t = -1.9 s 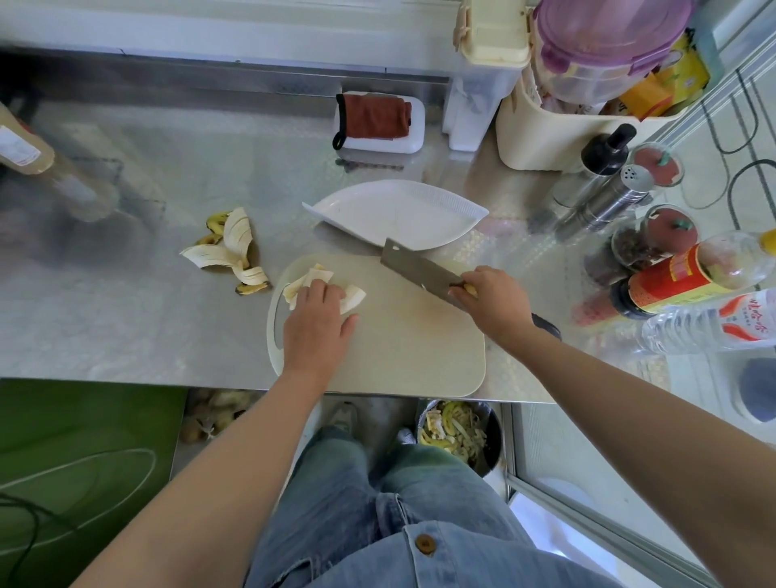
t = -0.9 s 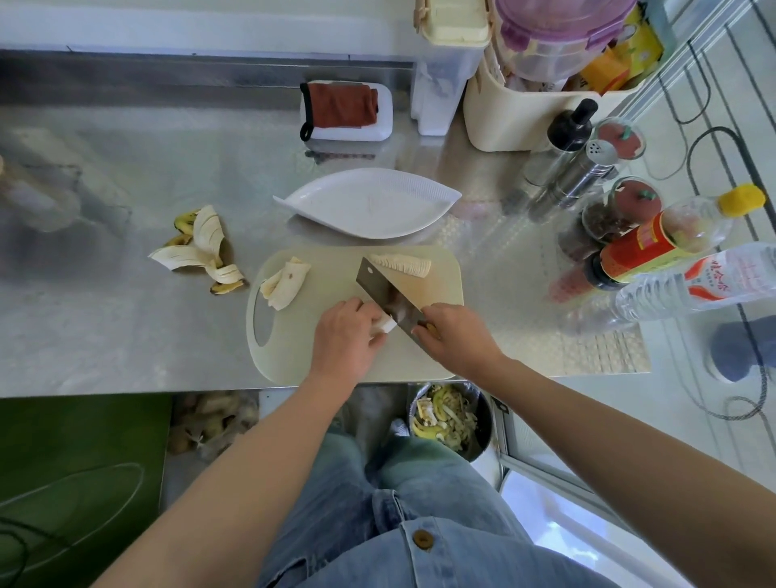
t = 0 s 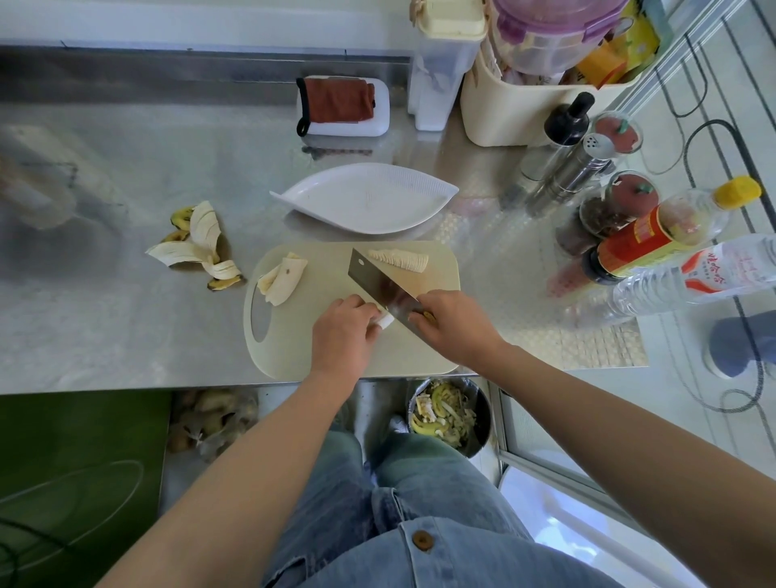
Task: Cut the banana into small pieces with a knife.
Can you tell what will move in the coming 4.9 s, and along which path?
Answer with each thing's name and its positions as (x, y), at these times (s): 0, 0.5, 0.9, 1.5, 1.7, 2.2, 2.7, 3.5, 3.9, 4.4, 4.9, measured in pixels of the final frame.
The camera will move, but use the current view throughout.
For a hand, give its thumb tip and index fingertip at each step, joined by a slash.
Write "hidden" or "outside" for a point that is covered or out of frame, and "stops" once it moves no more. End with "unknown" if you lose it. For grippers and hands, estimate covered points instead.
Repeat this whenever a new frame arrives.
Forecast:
cleaver with black handle: (403, 303) (400, 310) (400, 302) (401, 311) (399, 298) (402, 312) (397, 305) (397, 306) (397, 312) stops

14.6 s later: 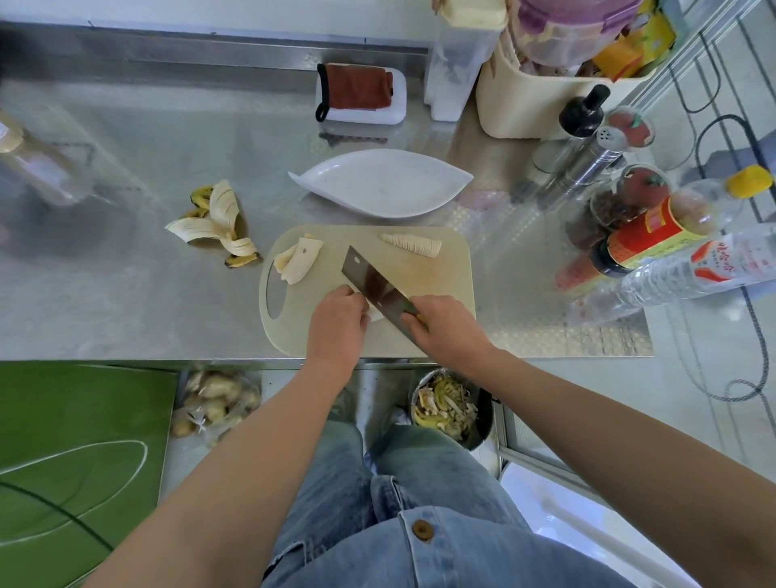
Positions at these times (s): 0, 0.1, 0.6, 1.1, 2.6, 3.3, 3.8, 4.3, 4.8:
peeled banana piece: (376, 312) (376, 312) (376, 313) (375, 313) (374, 314) (373, 314) (394, 298) stops

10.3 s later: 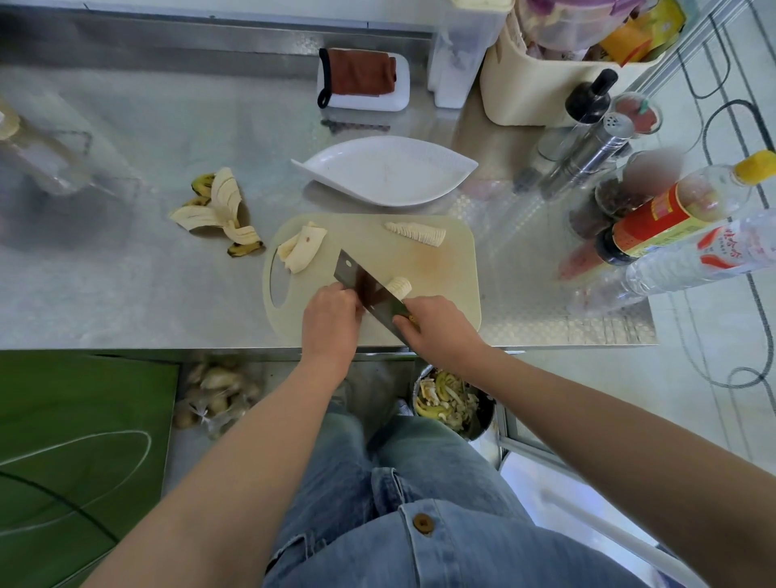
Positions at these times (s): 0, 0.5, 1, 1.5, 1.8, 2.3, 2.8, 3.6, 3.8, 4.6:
cleaver with black handle: (388, 307) (388, 307) (387, 312) (418, 293) (438, 302) (422, 289) (410, 276) (410, 279) (415, 289) (410, 271)
peeled banana piece: (395, 289) (395, 289) (393, 291) (388, 295) (388, 295) (382, 273) (370, 257) (364, 257) (371, 267) (365, 253)
thick peeled banana piece: (303, 247) (303, 247) (303, 247) (303, 247) (303, 247) (310, 241) (307, 244) (314, 264) (315, 276) (317, 256)
left hand: (357, 303)/(355, 309) (356, 303)/(354, 308) (359, 304)/(355, 307) (355, 307)/(351, 304) (320, 284)/(308, 265) (318, 259)/(292, 235) (305, 263)/(296, 244) (303, 283)/(304, 259) (306, 294)/(305, 274) (321, 277)/(304, 250)
right hand: (398, 314)/(410, 327) (399, 316)/(412, 329) (398, 321)/(409, 334) (431, 296)/(438, 298) (445, 300)/(447, 297) (423, 286)/(424, 280) (417, 277)/(425, 273) (409, 273)/(420, 275) (413, 285)/(422, 285) (413, 279)/(428, 272)

